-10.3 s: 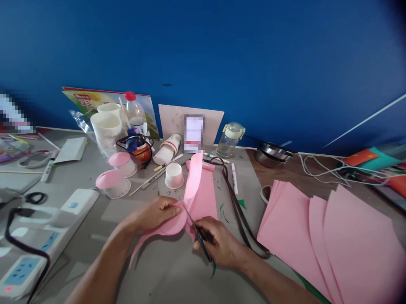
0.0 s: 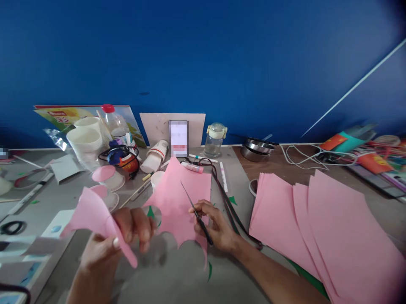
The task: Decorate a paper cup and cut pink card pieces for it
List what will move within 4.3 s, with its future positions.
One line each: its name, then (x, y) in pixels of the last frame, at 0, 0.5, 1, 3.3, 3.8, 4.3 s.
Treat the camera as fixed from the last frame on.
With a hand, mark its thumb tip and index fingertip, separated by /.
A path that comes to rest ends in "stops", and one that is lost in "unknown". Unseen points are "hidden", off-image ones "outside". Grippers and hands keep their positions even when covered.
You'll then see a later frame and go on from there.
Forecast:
black-handled scissors: (197, 216) (202, 215) (194, 222) (192, 223) stops
small pink card piece with traced circle: (98, 220) (159, 206) (155, 203) hidden hidden (161, 205)
left hand: (135, 227)/(139, 235) (174, 209)/(161, 223) (168, 207)/(157, 217) unknown
right hand: (193, 225)/(190, 216) (196, 220)/(192, 211) (190, 231)/(186, 220) (187, 234)/(187, 228) (187, 235)/(188, 228) (187, 235)/(186, 231)

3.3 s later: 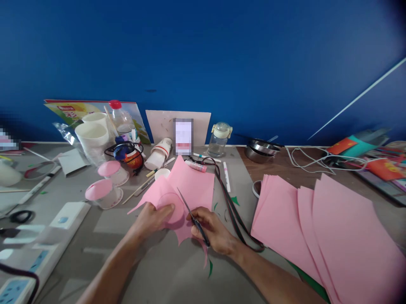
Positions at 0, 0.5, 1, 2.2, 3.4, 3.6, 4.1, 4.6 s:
black-handled scissors: (194, 220) (193, 220) (191, 221) (204, 202) (198, 216) (194, 219) (194, 215) (193, 214)
small pink card piece with traced circle: hidden hidden (164, 202) (181, 219) (176, 190) (178, 190) stops
right hand: (189, 231)/(189, 225) (189, 232)/(190, 226) (189, 233)/(188, 228) (192, 212)/(197, 198) (194, 221)/(191, 214) (191, 222)/(188, 217) (189, 220)/(187, 214) (188, 219)/(186, 216)

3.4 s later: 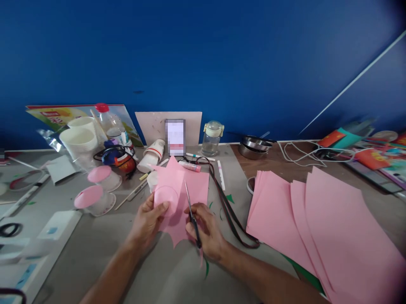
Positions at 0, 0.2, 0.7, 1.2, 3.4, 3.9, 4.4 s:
right hand: (188, 223)/(184, 215) (184, 224)/(182, 219) (183, 222)/(181, 216) (182, 221)/(180, 218) (179, 221)/(180, 218) unknown

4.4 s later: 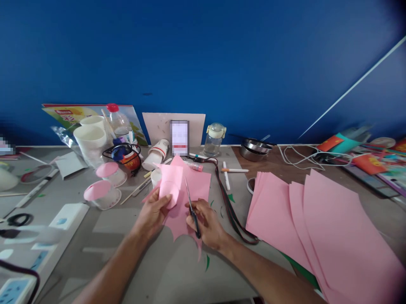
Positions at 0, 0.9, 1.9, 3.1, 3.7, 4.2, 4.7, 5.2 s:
black-handled scissors: (192, 211) (175, 223) (176, 218) (210, 185) (208, 187) (185, 220) (185, 219) (185, 213)
small pink card piece with traced circle: (169, 186) (172, 191) (171, 189) (183, 193) (176, 188) (158, 181) (159, 181) (168, 184)
white marker with orange band: (235, 171) (240, 171) (294, 165) stops
left hand: (173, 194)/(170, 189) (176, 202)/(176, 198) (174, 198)/(174, 195) (180, 201)/(178, 192) (180, 198)/(178, 201) (166, 189)/(162, 192) (166, 189)/(163, 193) (175, 192)/(172, 196)
right hand: (186, 216)/(185, 207) (226, 170)/(221, 167) (212, 182)/(209, 182) (198, 191)/(203, 181) (196, 195)/(201, 185) (180, 234)/(176, 221) (181, 230)/(177, 221) (180, 222)/(175, 211)

